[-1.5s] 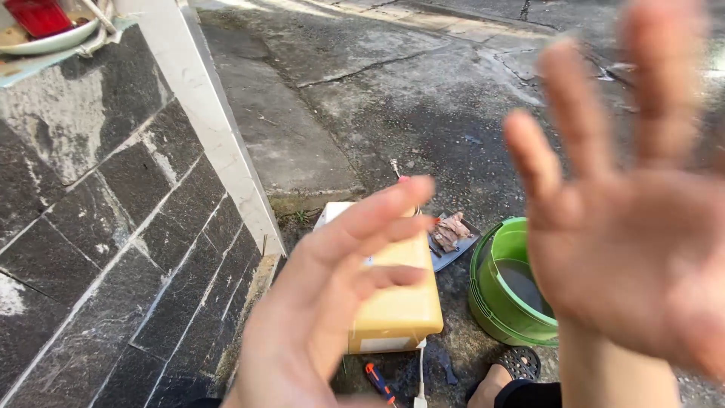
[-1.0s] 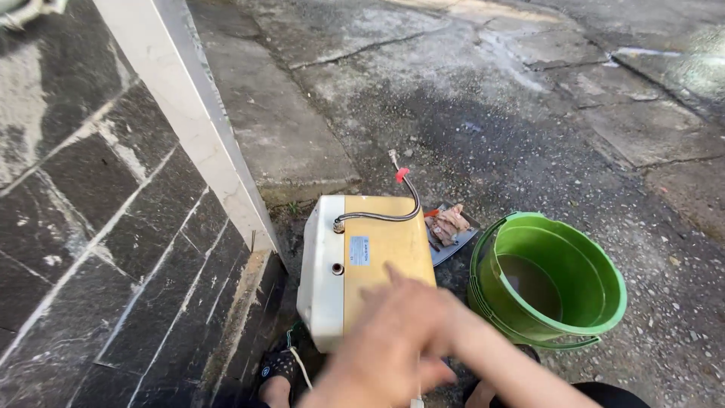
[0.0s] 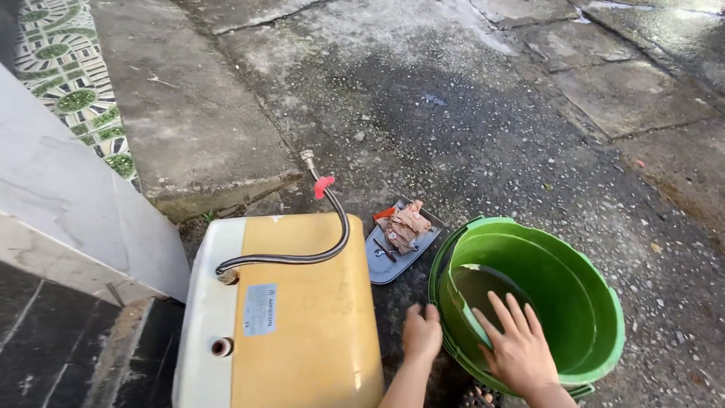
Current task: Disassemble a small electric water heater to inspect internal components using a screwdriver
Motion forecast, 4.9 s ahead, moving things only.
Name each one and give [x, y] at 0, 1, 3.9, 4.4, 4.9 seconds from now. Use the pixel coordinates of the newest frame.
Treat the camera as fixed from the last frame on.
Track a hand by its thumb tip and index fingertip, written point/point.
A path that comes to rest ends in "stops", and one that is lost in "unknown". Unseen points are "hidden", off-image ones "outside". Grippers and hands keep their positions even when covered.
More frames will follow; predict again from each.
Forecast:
yellow and white water heater: [283, 317] [283, 317] [283, 317] [309, 297] [291, 314]
left hand: [430, 309]/[419, 311] [375, 285]/[370, 297] outside [369, 239]/[343, 231] [85, 294]/[101, 347]
right hand: [485, 347]/[481, 309] [473, 336]/[493, 322] outside outside/[392, 391] [400, 346]/[397, 347]

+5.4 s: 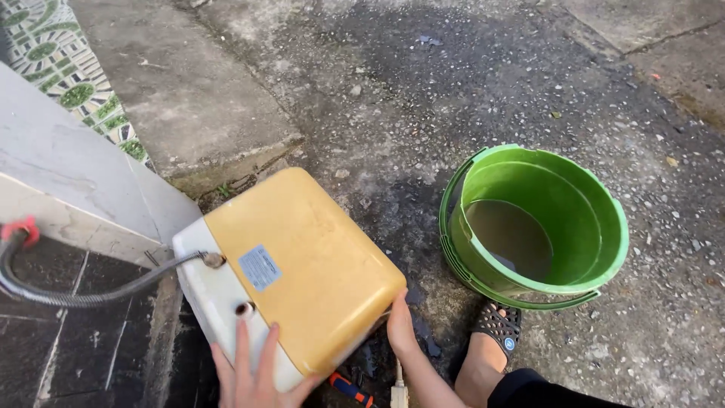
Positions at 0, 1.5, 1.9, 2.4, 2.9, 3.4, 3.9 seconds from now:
yellow and white water heater: [289, 281] [285, 232] [303, 160] [328, 117] [333, 144] stops
white power cord with inline breaker: [399, 394] [399, 394] [399, 394] [399, 394] [399, 394] [348, 278] [247, 219]
left hand: [312, 374]/[273, 329] [269, 270]/[201, 264] [269, 245]/[252, 242] [331, 385]/[300, 378] [390, 405]/outside [262, 377]/[250, 398] [192, 297]/[213, 281]
right hand: [403, 287]/[386, 284] [329, 304]/[391, 241] [355, 143]/[399, 113] [398, 156]/[415, 130] [458, 369]/[450, 340] [361, 258]/[353, 222] [356, 138]/[345, 136]

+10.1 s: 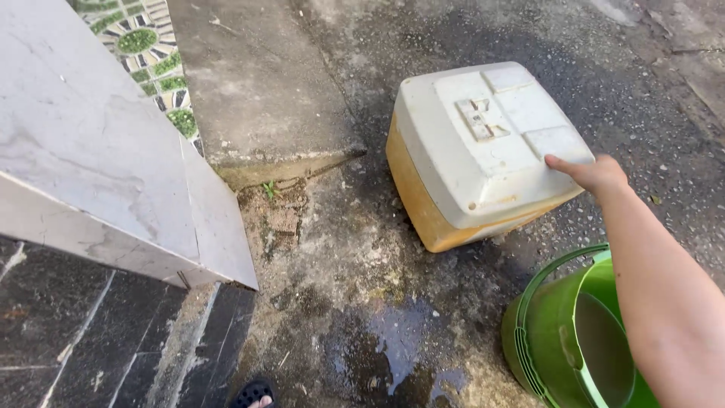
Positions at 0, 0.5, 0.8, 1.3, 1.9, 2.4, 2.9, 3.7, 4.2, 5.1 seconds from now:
yellow and white water heater: [485, 153] [479, 155] [469, 179] [468, 221] [470, 209] [470, 219] [481, 260] outside outside outside
orange and blue screwdriver: hidden [314, 349] [295, 269] [285, 252] [256, 308] [255, 330] outside outside outside [190, 372]
right hand: [549, 163]/[586, 174] [537, 169]/[589, 160] [487, 200]/[544, 199] [363, 276]/[386, 262] [475, 318]/[468, 338] [459, 357]/[475, 371] [524, 301]/[539, 304] outside outside outside

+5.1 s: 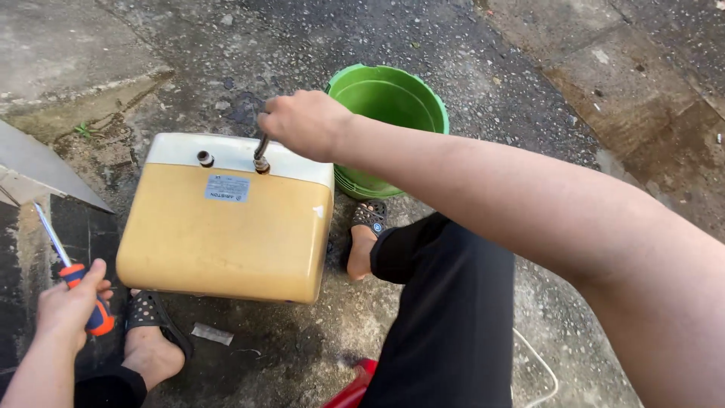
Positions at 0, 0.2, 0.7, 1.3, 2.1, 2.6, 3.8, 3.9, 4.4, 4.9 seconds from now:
yellow and white water heater: [229, 218] [228, 222] [231, 214] [234, 224] [249, 226] [259, 229] [217, 162] [231, 144] [201, 142] [213, 124]
orange and blue screwdriver: [71, 270] [93, 259] [91, 272] [100, 276] [114, 275] [129, 270] [111, 219] [74, 202] outside outside
left hand: [99, 265]/[98, 281] [115, 253]/[122, 275] [110, 258]/[118, 273] [118, 265]/[126, 281] [131, 265]/[142, 282] [147, 260]/[150, 278] [129, 209]/[136, 219] [91, 190]/[104, 206] outside outside
right hand: [280, 129]/[280, 125] [284, 115]/[274, 120] [313, 111]/[295, 108] [349, 87]/[314, 57] [333, 246]/[295, 255] [369, 244]/[375, 228] [290, 155]/[311, 138] [294, 123]/[315, 115] [186, 211]/[147, 178] [210, 146]/[162, 102]

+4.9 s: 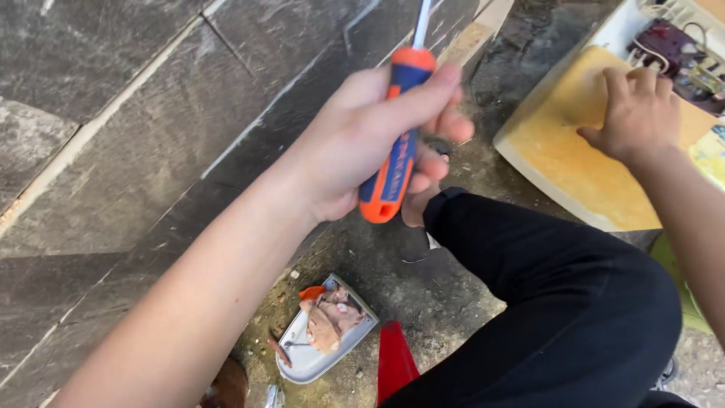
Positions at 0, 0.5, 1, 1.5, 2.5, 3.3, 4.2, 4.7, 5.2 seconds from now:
yellow and white water heater: [623, 119] [629, 133] [565, 181] [528, 185] [493, 209] [499, 214] [501, 210] [508, 212] [508, 212]
orange and blue screwdriver: [412, 68] [266, 175] [384, 135] [451, 140] [407, 183] [416, 181] [416, 177] [449, 176] [551, 159]
left hand: [449, 76]/[457, 105] [283, 190]/[300, 198] [399, 167]/[409, 181] [476, 148]/[453, 152] [417, 193]/[397, 193] [423, 192]/[406, 187] [424, 191]/[410, 188] [454, 188]/[444, 180] [557, 172]/[539, 162]
right hand: [586, 128]/[613, 69] [537, 139]/[593, 73] [557, 268]/[530, 252] [569, 228]/[604, 227] [507, 275]/[553, 276] [605, 301]/[574, 308] [554, 289]/[545, 291] [631, 271]/[601, 261] outside/[642, 217]

